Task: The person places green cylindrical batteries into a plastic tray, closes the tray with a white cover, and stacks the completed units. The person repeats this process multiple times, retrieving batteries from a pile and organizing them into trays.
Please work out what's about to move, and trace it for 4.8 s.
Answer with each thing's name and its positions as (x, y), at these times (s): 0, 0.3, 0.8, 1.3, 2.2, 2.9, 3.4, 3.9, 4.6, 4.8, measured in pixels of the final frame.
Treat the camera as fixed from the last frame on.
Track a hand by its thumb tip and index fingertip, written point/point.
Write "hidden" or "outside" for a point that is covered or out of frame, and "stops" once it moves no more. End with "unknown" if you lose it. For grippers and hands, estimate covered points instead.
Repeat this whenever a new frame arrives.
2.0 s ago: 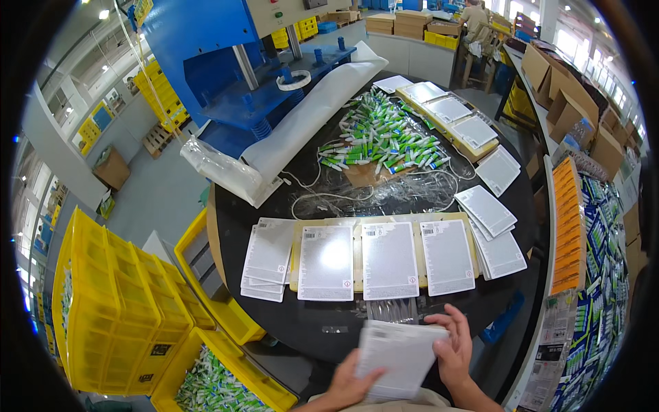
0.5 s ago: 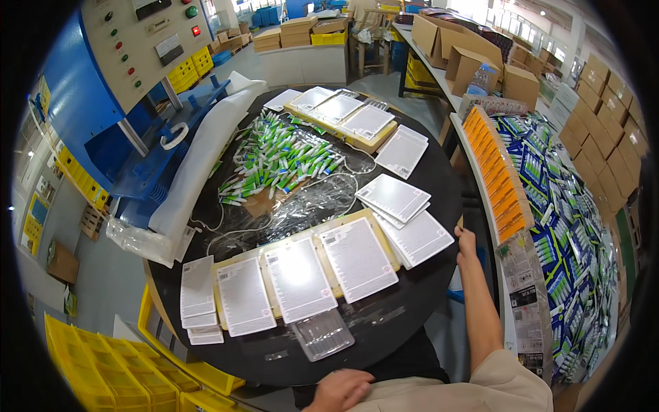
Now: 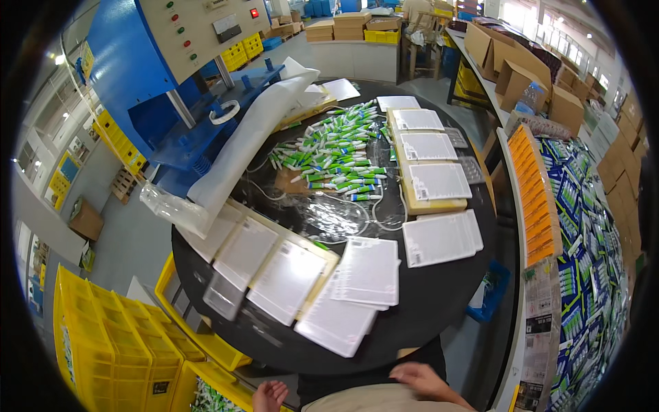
round black turntable: (335, 206) (328, 210) (328, 206) (347, 213) stops
sealed blister pack of tubes: (440, 181) (440, 181) (440, 181) (440, 181) (286, 275) (297, 283) (390, 302) hidden hidden hidden
sealed blister pack of tubes: (428, 146) (428, 146) (428, 146) (428, 146) (347, 264) (398, 240) (399, 294) hidden hidden hidden
sealed blister pack of tubes: (417, 119) (417, 119) (417, 119) (417, 119) (417, 119) (421, 242) (406, 286) hidden hidden hidden
clear plastic blister tray: hidden hidden (333, 334) (333, 334) (333, 334) (333, 334) (333, 334) (333, 334) (327, 330) (282, 323)
clear plastic blister tray: hidden hidden hidden hidden (395, 314) (395, 314) (393, 312) (392, 310) (390, 318) (386, 329)
left hand: (265, 380)/(276, 380) (259, 359)/(279, 353) (189, 301)/(205, 296) (188, 290)/(188, 288) (306, 317)/(305, 283) (274, 299)/(277, 285) (370, 293)/(385, 268) (314, 351)/(310, 349) (312, 355)/(310, 351) (280, 337)/(276, 333)
right hand: (393, 378)/(391, 374) (417, 337)/(409, 329) (409, 323)/(404, 319) (350, 309)/(349, 283) (326, 301)/(320, 277) (418, 273)/(418, 261) (456, 306)/(454, 299) (403, 327)/(407, 321) (396, 342)/(397, 339) (404, 346)/(406, 342)

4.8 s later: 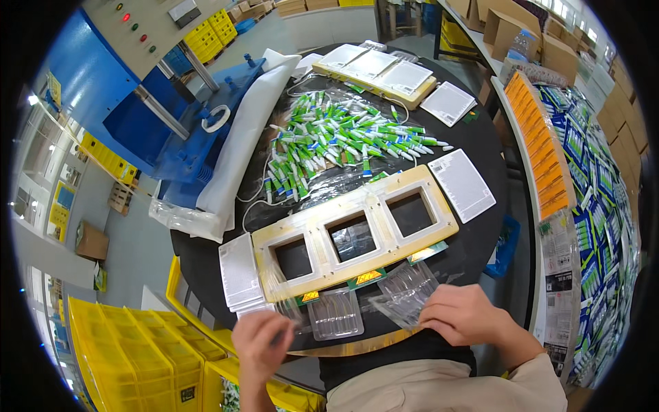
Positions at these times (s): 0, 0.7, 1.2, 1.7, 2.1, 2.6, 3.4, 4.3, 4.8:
clear plastic blister tray: (287, 313) (290, 257) stops
clear plastic blister tray: (402, 305) (349, 238) stops
clear plastic blister tray: (405, 307) (348, 238) (347, 231) (381, 180) (407, 207) (403, 203) (405, 204) (396, 206) (396, 206)
green and white tube: hidden hidden hidden hidden hidden hidden (299, 183) (260, 260) (274, 258)
left hand: (291, 326)/(285, 323) (299, 286)/(293, 280) (366, 294)/(361, 274) (368, 294)/(361, 270) (358, 265)/(349, 246) (293, 182)/(289, 183) (299, 194)/(292, 193) (265, 274)/(258, 261) (297, 281)/(284, 265)
right hand: (423, 320)/(425, 316) (364, 265)/(362, 259) (359, 261)/(351, 258) (399, 175)/(395, 172) (420, 232)/(419, 229) (406, 234)/(408, 221) (409, 245)/(409, 218) (303, 269)/(293, 263) (298, 248)/(293, 241)

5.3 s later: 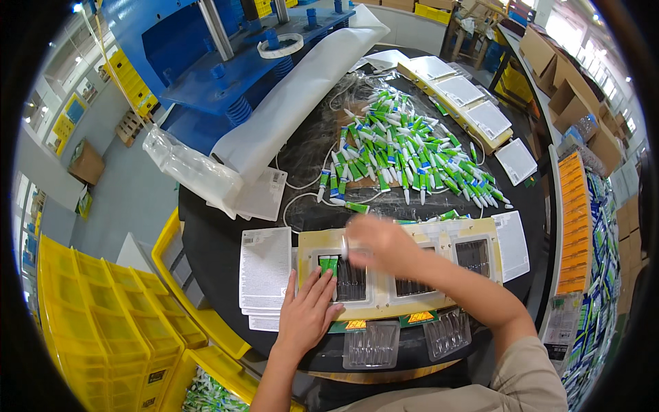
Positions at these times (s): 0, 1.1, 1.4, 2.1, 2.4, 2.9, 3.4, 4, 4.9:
green and white tube: hidden (339, 206) (359, 266) (352, 275) stops
green and white tube: hidden (322, 182) (309, 202) (362, 274) (359, 265) (361, 274) stops
green and white tube: hidden hidden hidden (348, 189) (409, 227) (400, 264) (402, 263) (408, 262) (408, 262)
green and white tube: hidden hidden hidden (336, 195) (336, 195) (336, 195) (336, 195) (416, 262) (417, 267)
green and white tube: hidden hidden hidden hidden hidden hidden hidden (433, 213) (434, 259)
left hand: (340, 307)/(332, 281) (318, 191)/(312, 185) (305, 213)/(304, 201) (362, 301)/(364, 289) (368, 300)/(361, 282) (346, 278)/(344, 255) (324, 202)/(316, 197) (401, 287)/(414, 276) (407, 299)/(414, 285)
right hand: (350, 254)/(350, 243) (345, 211)/(351, 202) (373, 283)/(366, 272) (334, 181)/(350, 181) (394, 230)/(393, 217) (405, 288)/(396, 270) (406, 287)/(401, 271) (438, 230)/(434, 213) (440, 280)/(438, 263)

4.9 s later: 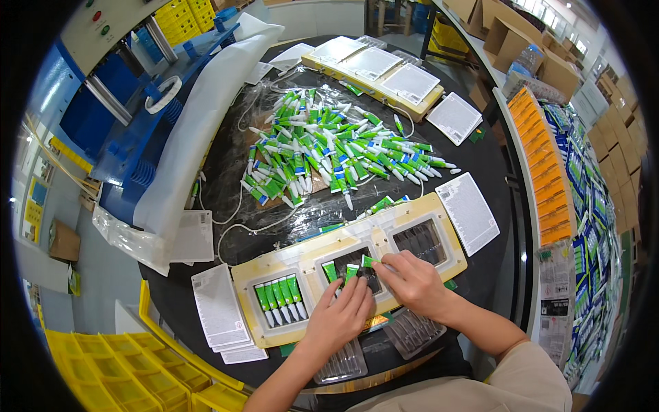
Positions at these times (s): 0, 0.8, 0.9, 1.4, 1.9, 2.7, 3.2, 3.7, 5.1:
green and white tube: (367, 263) (358, 265) (354, 265) (350, 269) (345, 267) (352, 273) stops
green and white tube: hidden hidden hidden hidden hidden (342, 183) (360, 265) (362, 270) (362, 270)
green and white tube: hidden hidden hidden hidden hidden hidden (289, 220) (382, 271) (371, 266)
left hand: (359, 304)/(363, 289) (377, 304)/(351, 276) (375, 306)/(349, 276) (358, 316)/(340, 280) (358, 317)/(342, 279) (286, 213)/(289, 198) (283, 229)/(287, 218) (382, 297)/(388, 285) (363, 316)/(352, 274)
right hand: (388, 278)/(378, 263) (377, 288)/(365, 266) (373, 291)/(362, 268) (363, 296)/(357, 280) (362, 291)/(352, 273) (345, 196)/(359, 193) (377, 289)/(363, 275) (347, 182)/(345, 177) (373, 275)/(374, 250)

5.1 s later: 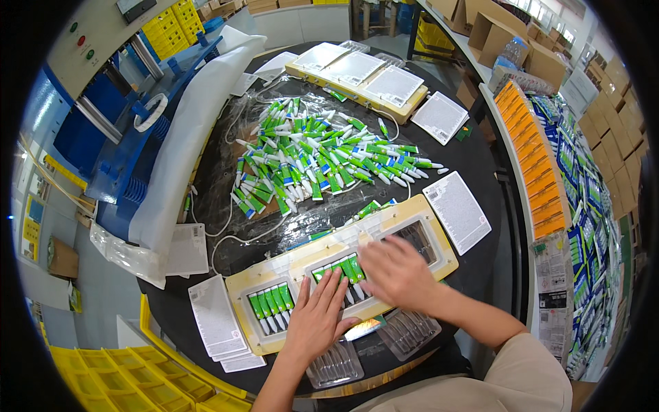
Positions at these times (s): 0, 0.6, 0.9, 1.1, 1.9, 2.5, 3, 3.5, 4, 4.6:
green and white tube: hidden (324, 177) (384, 214) (393, 249) stops
green and white tube: hidden hidden hidden hidden hidden (358, 189) (414, 257) (402, 245) stops
green and white tube: hidden hidden hidden hidden hidden hidden (395, 169) (419, 243) (414, 246) (414, 246)
left hand: (357, 320)/(343, 279) (364, 318)/(360, 277) (329, 281)/(325, 254) (312, 232)/(310, 219) (346, 205)/(340, 198) (350, 202)/(347, 194) (392, 276)/(400, 258) (400, 271)/(401, 255) (397, 282)/(393, 250) (351, 186)/(351, 177)
right hand: (363, 280)/(363, 254) (329, 181)/(333, 178) (387, 230)/(382, 220) (404, 266)/(397, 255) (392, 268)/(403, 264) (391, 182)/(397, 180) (396, 183)/(397, 178) (421, 263)/(420, 249) (401, 234)/(400, 221) (434, 240)/(433, 228)

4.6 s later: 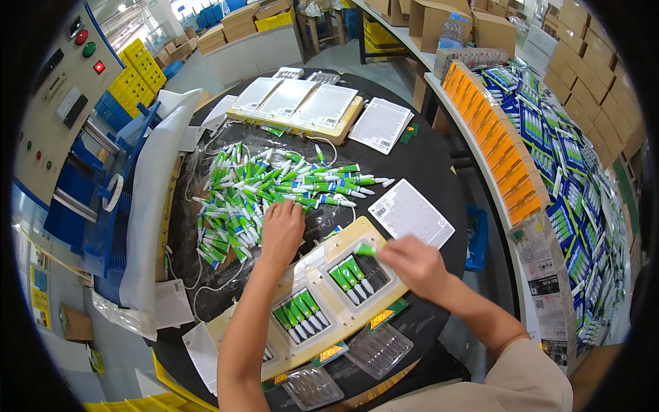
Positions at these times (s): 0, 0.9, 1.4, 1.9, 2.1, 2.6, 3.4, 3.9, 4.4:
green and white tube: (367, 250) (364, 265) (364, 265) (364, 265) (364, 265) hidden hidden hidden hidden
green and white tube: (286, 204) (372, 258) (373, 265) (373, 265) (373, 265) hidden hidden hidden hidden
white backing card: (412, 215) (412, 215) (412, 215) (407, 217) (406, 214) (367, 275) (344, 306) (363, 276) (370, 272)
white backing card: (202, 356) (202, 356) (202, 356) (209, 353) (218, 360) (242, 357) (255, 348) stops
white backing card: hidden hidden hidden hidden hidden (201, 365) (211, 356) (238, 352) (304, 311)
left hand: (301, 219)/(299, 210) (377, 290)/(381, 269) (375, 309)/(361, 269) (249, 393)/(211, 361) (249, 394)/(224, 373) (262, 387)/(252, 368) (248, 379)/(220, 363) (265, 384)/(251, 365) (345, 338)/(325, 319)
right hand: (385, 260)/(379, 248) (403, 274)/(396, 267) (374, 279)/(367, 256) (434, 240)/(420, 226) (436, 244)/(423, 229) (395, 302)/(382, 285) (317, 296)/(303, 263) (354, 287)/(344, 255) (333, 301)/(321, 273)

